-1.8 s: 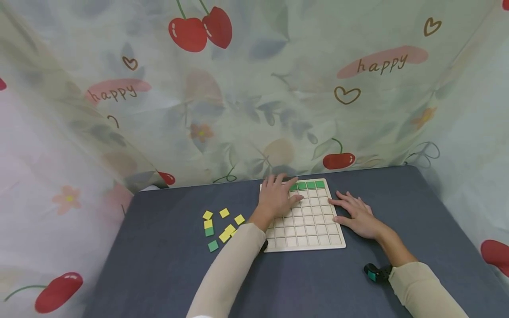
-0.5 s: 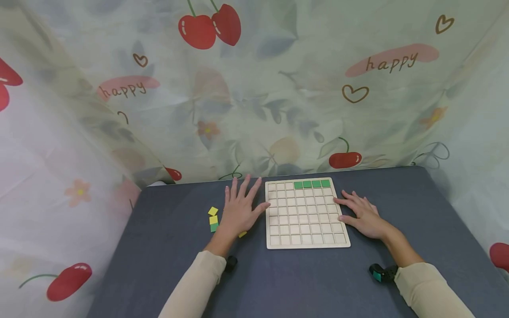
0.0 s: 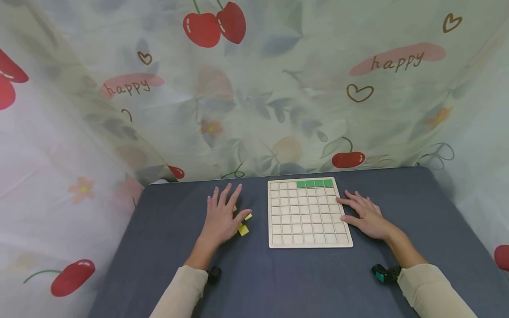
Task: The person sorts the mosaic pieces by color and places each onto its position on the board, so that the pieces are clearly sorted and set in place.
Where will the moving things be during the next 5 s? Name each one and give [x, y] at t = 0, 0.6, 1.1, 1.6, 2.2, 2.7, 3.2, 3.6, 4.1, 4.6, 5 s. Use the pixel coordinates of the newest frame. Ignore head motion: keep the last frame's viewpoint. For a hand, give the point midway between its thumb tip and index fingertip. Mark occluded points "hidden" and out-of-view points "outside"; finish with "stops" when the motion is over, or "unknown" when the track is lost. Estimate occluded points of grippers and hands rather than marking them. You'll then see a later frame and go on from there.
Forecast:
green square tile: [217, 226] [217, 226] [217, 226] [217, 225] [216, 222] [221, 207] [238, 195] [251, 186] [272, 181] [289, 178] [291, 183]
left hand: [246, 196] [226, 207] [219, 221] [219, 224] [218, 220] [225, 206] [239, 193] [250, 185] [271, 178] [287, 176] [289, 179]

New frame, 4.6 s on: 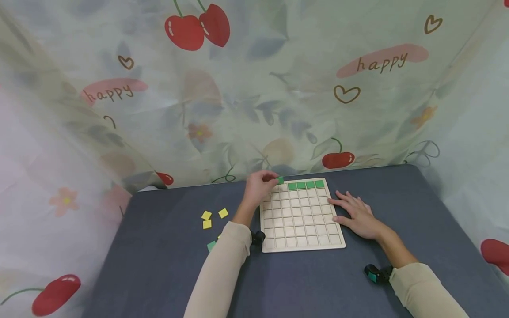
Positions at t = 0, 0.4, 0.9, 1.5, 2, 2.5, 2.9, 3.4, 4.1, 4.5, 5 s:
left hand: [278, 178] [280, 181] [281, 183] [283, 183] [283, 183] [270, 189] [258, 195] [242, 205] [223, 222] [218, 234] [214, 242]

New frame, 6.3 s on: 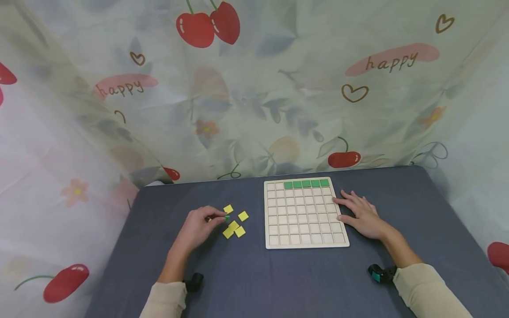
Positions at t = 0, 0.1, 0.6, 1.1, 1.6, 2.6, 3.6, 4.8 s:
green square tile: [227, 218] [229, 216] [241, 201] [259, 188] [273, 184] [281, 185] stops
left hand: [227, 215] [228, 213] [241, 197] [258, 185] [271, 182] [278, 181] [279, 183] [268, 191]

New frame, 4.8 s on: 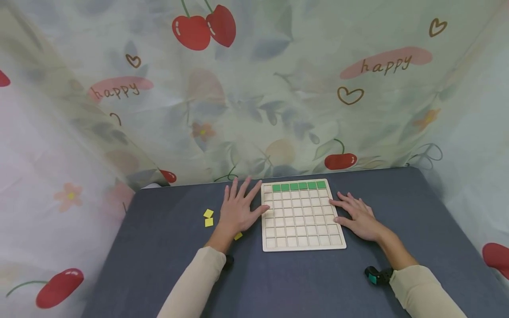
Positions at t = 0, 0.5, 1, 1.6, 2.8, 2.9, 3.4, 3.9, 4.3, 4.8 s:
yellow square tile: [225, 211] [225, 211] [225, 211] [225, 211] [228, 208] [229, 206] [242, 201] [256, 194] [272, 188] [292, 186]

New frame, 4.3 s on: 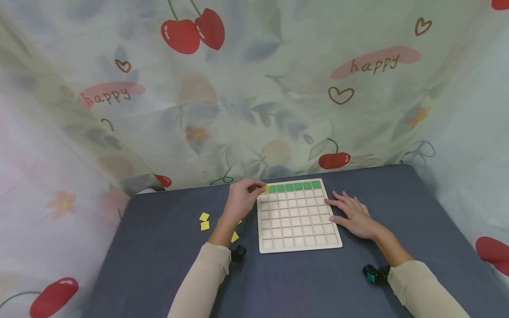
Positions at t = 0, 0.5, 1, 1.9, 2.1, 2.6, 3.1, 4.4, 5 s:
yellow square tile: [266, 189] [287, 186] [298, 187] [319, 190] stops
left hand: [265, 186] [285, 185] [296, 186] [316, 187] [318, 187] [316, 189] [318, 192] [304, 192] unknown

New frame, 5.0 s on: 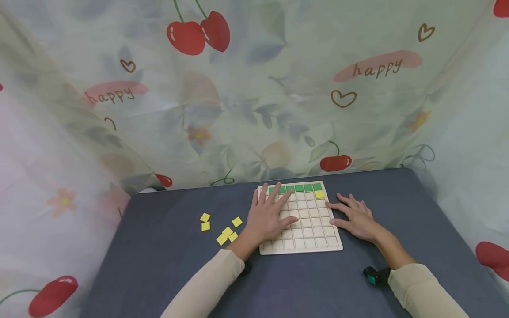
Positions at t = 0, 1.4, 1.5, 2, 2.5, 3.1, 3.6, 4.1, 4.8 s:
yellow square tile: [237, 222] [237, 222] [237, 222] [237, 222] [236, 221] [238, 218] [245, 202] [263, 195] [289, 191]

